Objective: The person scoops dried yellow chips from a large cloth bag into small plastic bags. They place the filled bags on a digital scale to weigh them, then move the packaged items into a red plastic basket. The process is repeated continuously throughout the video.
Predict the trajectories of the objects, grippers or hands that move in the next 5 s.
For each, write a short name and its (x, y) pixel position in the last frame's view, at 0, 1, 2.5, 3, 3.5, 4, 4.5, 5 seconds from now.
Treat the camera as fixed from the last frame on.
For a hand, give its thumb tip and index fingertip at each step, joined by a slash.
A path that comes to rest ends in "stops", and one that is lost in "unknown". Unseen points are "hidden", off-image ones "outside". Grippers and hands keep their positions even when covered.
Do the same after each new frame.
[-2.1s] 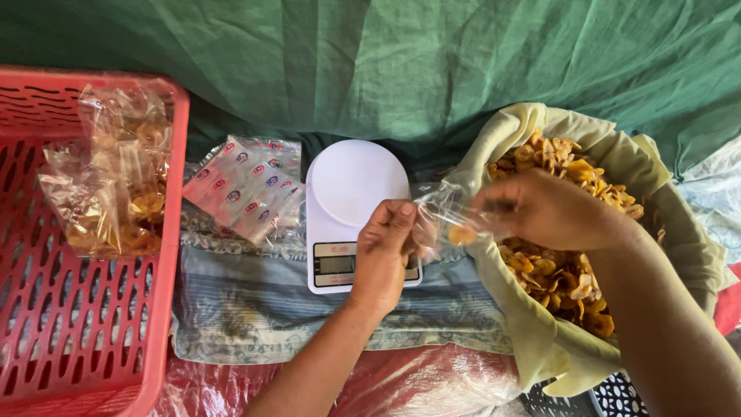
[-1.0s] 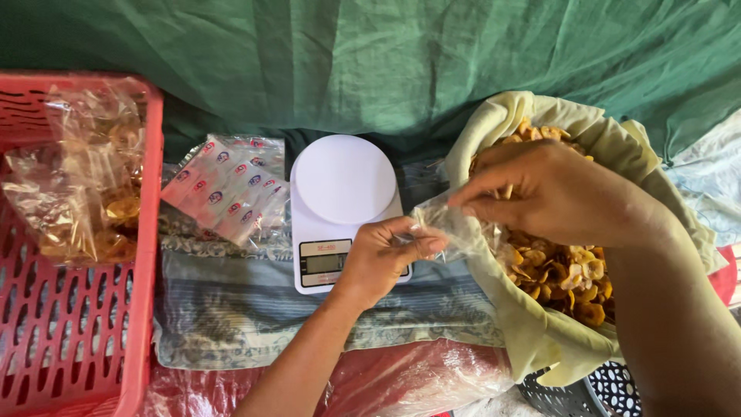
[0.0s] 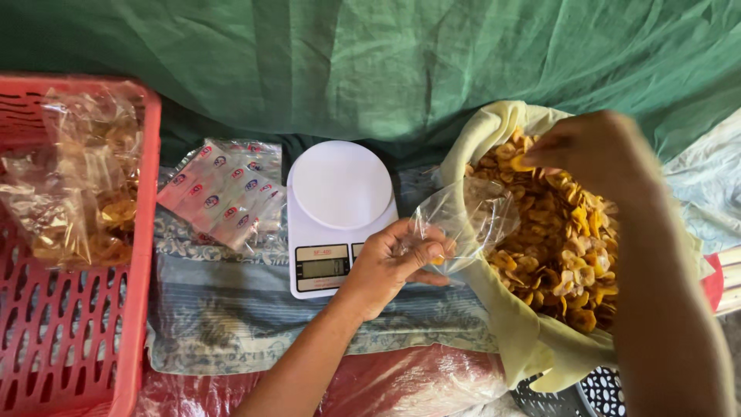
small clear plastic bag: (461, 225) (451, 239) (456, 233) (443, 222) (439, 213) (433, 216) (465, 228) (460, 227)
dried yellow chip: (521, 163) (433, 242) hidden hidden hidden hidden hidden hidden
dried yellow chip: hidden hidden (524, 163) (470, 203) (421, 239) (426, 231) hidden hidden
left hand: (434, 246)/(441, 237) (443, 256)/(440, 233) (432, 251)/(435, 231) (430, 236)/(437, 219) (450, 265)/(434, 207) (437, 244)/(449, 231) (446, 265)/(447, 238) (444, 268)/(444, 238)
right hand: (531, 159)/(539, 149) (440, 233)/(438, 222) (543, 168)/(534, 152) (465, 238)/(453, 227) (483, 207)/(458, 193) (481, 192)/(470, 179) (515, 199)/(510, 198) (558, 198)/(550, 181)

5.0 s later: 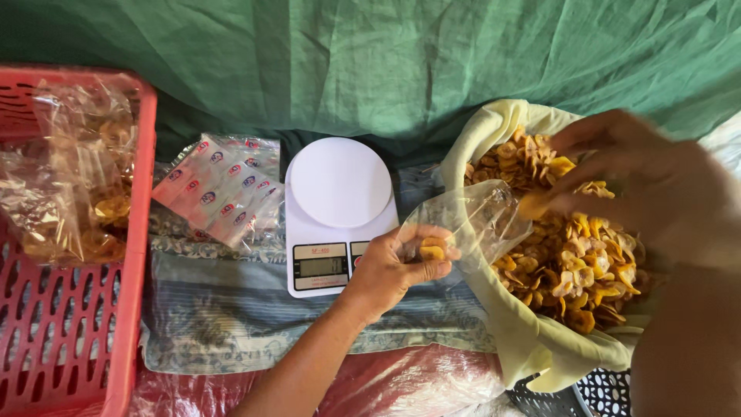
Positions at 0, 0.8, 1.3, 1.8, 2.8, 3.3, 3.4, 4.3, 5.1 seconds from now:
small clear plastic bag: (463, 226) (457, 241) (467, 242) (461, 223) (463, 221) (458, 233) (468, 226) (461, 223) (465, 219)
dried yellow chip: (533, 206) (427, 241) hidden hidden hidden hidden hidden hidden hidden
dried yellow chip: hidden hidden hidden hidden (527, 137) (452, 245) (453, 240) hidden hidden
right hand: (565, 200)/(557, 182) (446, 232)/(430, 226) (486, 222)/(459, 221) (491, 177)/(480, 175) (548, 144)/(540, 132) (522, 215)/(494, 216) (545, 153)/(541, 146) (528, 206)/(523, 183) (537, 210)/(527, 203)

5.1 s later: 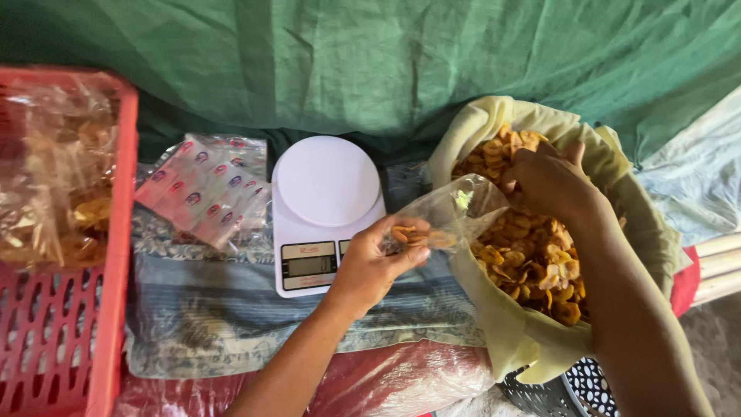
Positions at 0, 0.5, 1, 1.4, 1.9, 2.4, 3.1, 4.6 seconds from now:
dried yellow chip: hidden (500, 174) (447, 203) hidden hidden hidden hidden hidden
left hand: (428, 253)/(428, 231) (424, 253)/(422, 228) (427, 253)/(385, 184) (432, 260)/(427, 227) (430, 260)/(430, 229) (429, 263)/(428, 230) (432, 258)/(427, 227) (428, 255)/(423, 223)
right hand: (521, 204)/(511, 198) (527, 179)/(521, 157) (480, 195)/(461, 179) (472, 199)/(453, 179) (486, 192)/(483, 182) (510, 213)/(510, 191) (516, 210)/(513, 198) (516, 208)/(500, 204)

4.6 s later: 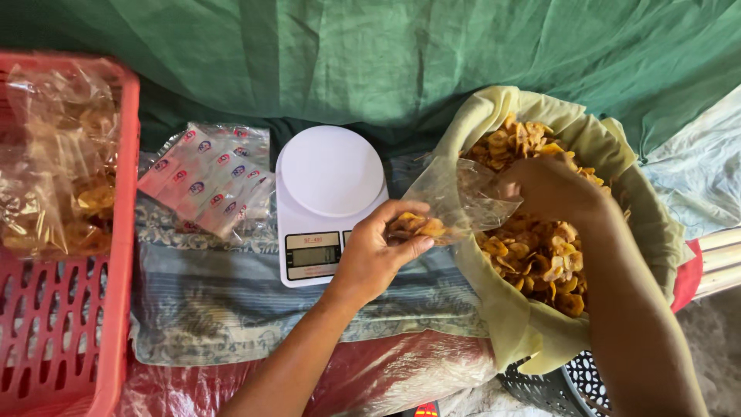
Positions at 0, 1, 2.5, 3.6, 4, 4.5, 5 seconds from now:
small clear plastic bag: (455, 204) (453, 205) (447, 195) (435, 183) (444, 189) (448, 205) (442, 186)
dried yellow chip: hidden hidden hidden hidden (514, 178) (452, 211) hidden
left hand: (431, 245)/(426, 213) (433, 246)/(418, 191) (425, 240)/(421, 208) (416, 229)/(410, 202) (421, 234)/(414, 204) (426, 238)/(422, 208) (419, 235)/(415, 217)
right hand: (519, 200)/(502, 195) (490, 201)/(464, 182) (565, 146)/(561, 134) (525, 203)/(523, 200) (526, 172)/(525, 161) (482, 218)/(456, 192) (521, 142)/(510, 128)

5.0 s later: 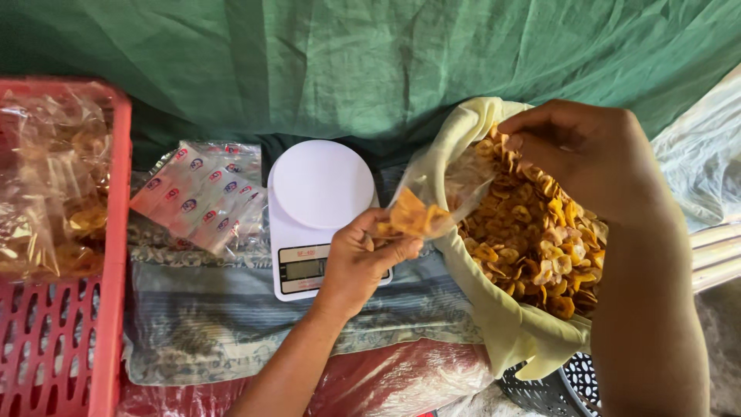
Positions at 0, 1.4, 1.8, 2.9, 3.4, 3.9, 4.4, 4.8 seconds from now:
small clear plastic bag: (434, 195) (430, 211) (416, 171) (423, 195) (425, 197) (433, 200) (433, 213) (416, 194)
dried yellow chip: hidden hidden hidden hidden hidden (506, 166) (440, 214) hidden
left hand: (413, 244)/(409, 226) (415, 246)/(410, 225) (407, 233)/(399, 201) (410, 236)/(404, 216) (412, 238)/(405, 216) (412, 243)/(404, 217) (420, 250)/(410, 220) (397, 226)/(391, 202)
right hand: (509, 150)/(498, 137) (476, 207)/(462, 192) (459, 186)/(454, 174) (457, 183)/(455, 169) (453, 189)/(454, 172) (527, 165)/(521, 144) (460, 215)/(438, 196) (461, 198)/(451, 182)

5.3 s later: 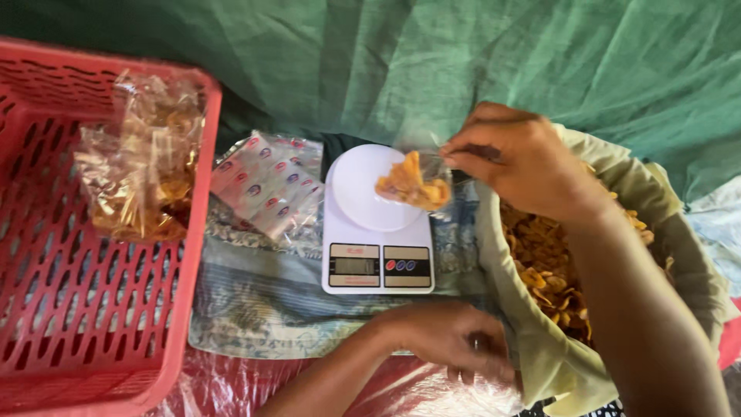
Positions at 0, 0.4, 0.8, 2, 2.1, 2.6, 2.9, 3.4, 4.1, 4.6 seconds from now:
small clear plastic bag: (418, 173) (380, 187) (388, 193) stops
left hand: (502, 378)/(494, 369) (494, 402)/(494, 394) (500, 377)/(497, 370) (502, 358)/(503, 349) (501, 359)/(501, 350) (499, 361)/(501, 356) (501, 363)/(500, 353) (500, 355)/(499, 342) stops
right hand: (451, 159)/(449, 147) (405, 182)/(417, 184) (464, 173)/(479, 165) (526, 231)/(527, 222) (536, 223)/(535, 216) (424, 194)/(421, 183) (469, 179)/(460, 170) (549, 206)/(512, 199) (517, 191)/(518, 182) (547, 183)/(552, 171)

